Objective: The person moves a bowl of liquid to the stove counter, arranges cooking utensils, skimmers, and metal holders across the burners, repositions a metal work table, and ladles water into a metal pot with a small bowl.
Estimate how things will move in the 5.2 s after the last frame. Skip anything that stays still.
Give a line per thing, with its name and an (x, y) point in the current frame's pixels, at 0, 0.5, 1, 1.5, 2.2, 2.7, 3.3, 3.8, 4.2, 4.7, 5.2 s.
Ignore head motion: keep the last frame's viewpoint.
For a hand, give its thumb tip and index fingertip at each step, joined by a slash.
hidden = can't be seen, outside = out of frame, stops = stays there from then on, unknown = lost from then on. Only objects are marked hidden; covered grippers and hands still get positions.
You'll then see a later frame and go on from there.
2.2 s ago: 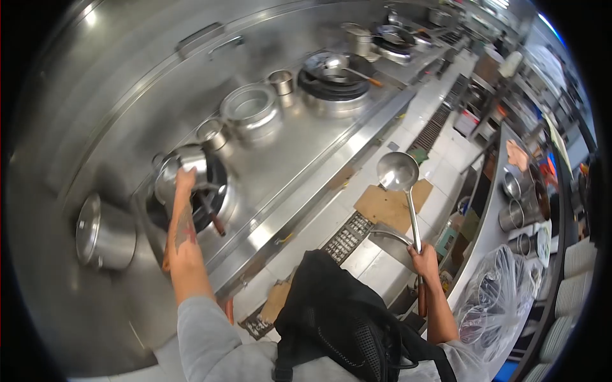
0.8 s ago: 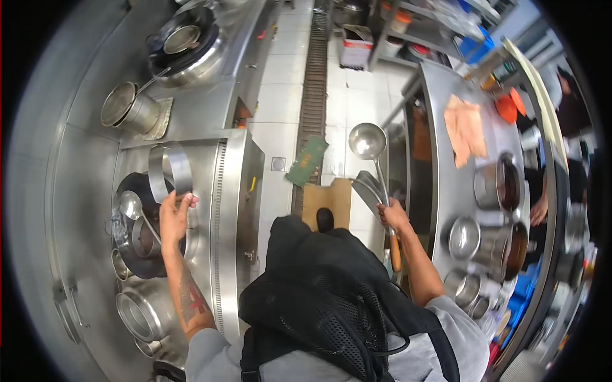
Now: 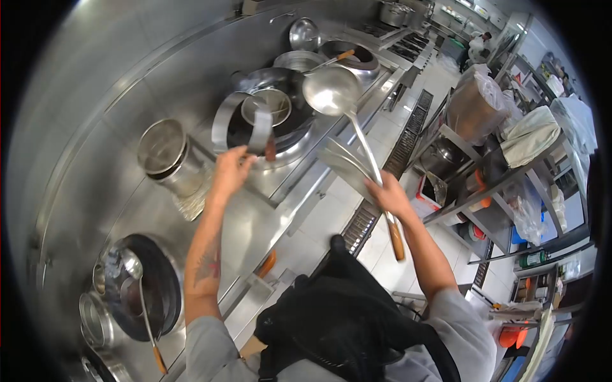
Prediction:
metal ring band: (241, 124) (263, 105) (250, 115) (250, 115) hidden hidden hidden hidden hidden hidden hidden
wooden-handled ladle bunched with a metal holder: (361, 148) (293, 77) (288, 86) (287, 87) (287, 87) hidden hidden hidden hidden hidden hidden
left hand: (256, 154)/(250, 148) (285, 105)/(278, 105) (307, 100)/(296, 97) (302, 120)/(308, 126) (279, 365)/(286, 364) outside outside outside outside unknown
right hand: (366, 179)/(372, 184) (292, 81)/(298, 82) (292, 84)/(299, 80) (303, 121)/(304, 117) (233, 139)/(235, 110) outside unknown

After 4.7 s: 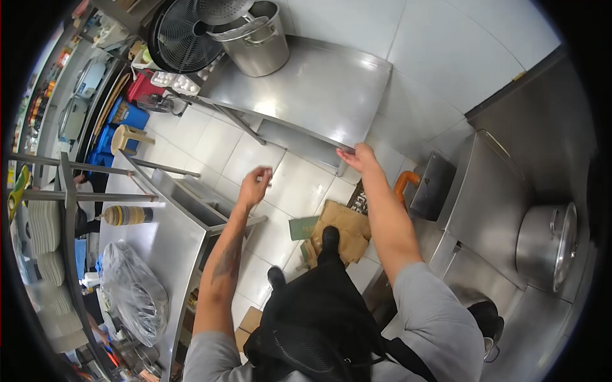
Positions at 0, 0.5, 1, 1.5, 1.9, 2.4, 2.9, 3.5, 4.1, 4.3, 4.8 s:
small steel work table: (301, 93) (321, 108) (354, 154) (333, 203) (327, 237) (336, 246) (319, 286) (296, 343) (271, 365) (264, 377) (254, 381)
tall steel stockpot: (252, 40) (267, 55) (294, 87) (266, 143) (275, 177) (284, 178) (243, 237) (224, 295) (208, 334) (208, 349) (206, 352)
left hand: (270, 168)/(271, 167) (254, 122)/(252, 135) (276, 178)/(281, 183) (252, 234)/(259, 235) (252, 255)/(259, 257) (262, 262)/(272, 264) (243, 301)/(250, 298) (221, 332)/(226, 330) (215, 353)/(220, 350) (215, 362)/(220, 360) (201, 369)/(201, 368)
right hand: (351, 144)/(349, 140) (388, 168)/(387, 160) (421, 229)/(420, 219) (391, 292)/(395, 279) (364, 327)/(373, 319) (365, 317)/(368, 309) (339, 347)/(342, 343) outside/(300, 381) outside outside outside

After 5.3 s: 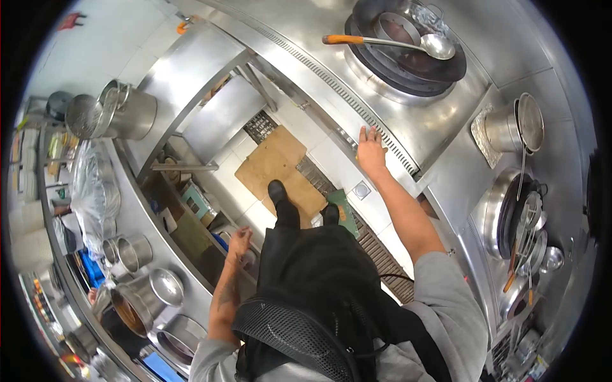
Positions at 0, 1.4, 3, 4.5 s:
small steel work table: (182, 91) (181, 109) (195, 93) (195, 93)
large perforated skimmer: (83, 117) (83, 117) hidden (540, 269)
left hand: (251, 227)/(251, 226) (145, 160)/(153, 161) unknown
right hand: (364, 142)/(365, 125) (189, 88)/(194, 87) (115, 36)/(118, 34) (524, 272)/(521, 273)

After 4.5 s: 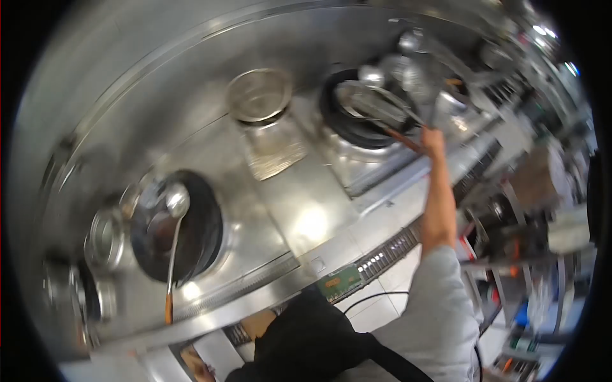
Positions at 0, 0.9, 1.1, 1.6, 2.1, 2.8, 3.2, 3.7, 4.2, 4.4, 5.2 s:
large perforated skimmer: (424, 81) (178, 178) (160, 213) (161, 201) stops
foil-covered tray: outside outside outside outside outside (125, 366) hidden (80, 317) stops
flat metal holder with wire loop: outside outside outside outside outside outside outside outside outside outside (114, 362)
left hand: (206, 364)/(203, 361) outside outside unknown
right hand: (423, 125)/(423, 128) (177, 247)/(180, 225) (118, 323)/(112, 310) outside outside (114, 375)/(111, 370) unknown

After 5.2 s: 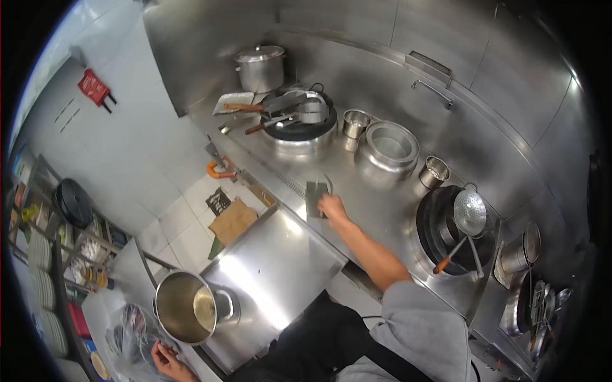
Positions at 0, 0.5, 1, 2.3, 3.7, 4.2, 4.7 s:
tall steel stockpot: (194, 308) (194, 308) (194, 308) (194, 308) (319, 189) (349, 190) (372, 191)
flat metal holder with wire loop: (318, 198) (341, 182) (315, 95) (455, 205) (456, 221) stops
left hand: (161, 345)/(160, 339) (202, 257)/(196, 255) (218, 252)/(210, 252) (220, 306)/(218, 296) (254, 252)/(233, 226) unknown
right hand: (320, 192)/(322, 198) (345, 181)/(348, 184) (316, 102)/(316, 104) (461, 210)/(460, 213) (351, 167)/(352, 162) unknown

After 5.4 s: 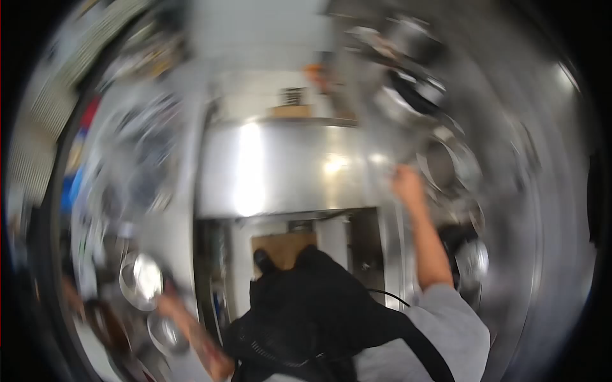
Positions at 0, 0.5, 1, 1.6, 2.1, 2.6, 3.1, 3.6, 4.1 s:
tall steel stockpot: (426, 164) (463, 171) (449, 165) (448, 141) (452, 142) (445, 133) (450, 128) (423, 131) (422, 131)
small steel bowl: (142, 280) (428, 146) (488, 165) (480, 151) (486, 146) (499, 174) (491, 191) (444, 192) (435, 188)
left hand: (163, 280)/(169, 286) (412, 150)/(406, 146) (444, 179)/(440, 191) (456, 122)/(455, 123) (462, 135)/(458, 133) (456, 155)/(454, 149) (459, 135)/(456, 121) (411, 114)/(403, 115) (374, 147)/(370, 146)
right hand: (393, 175)/(398, 170) (438, 155)/(437, 142) (482, 173)/(485, 159) (483, 159)/(488, 155) (477, 151)/(481, 135) (489, 177)/(496, 161) (488, 198)/(500, 189) (451, 199)/(451, 194) (448, 187)/(448, 175)

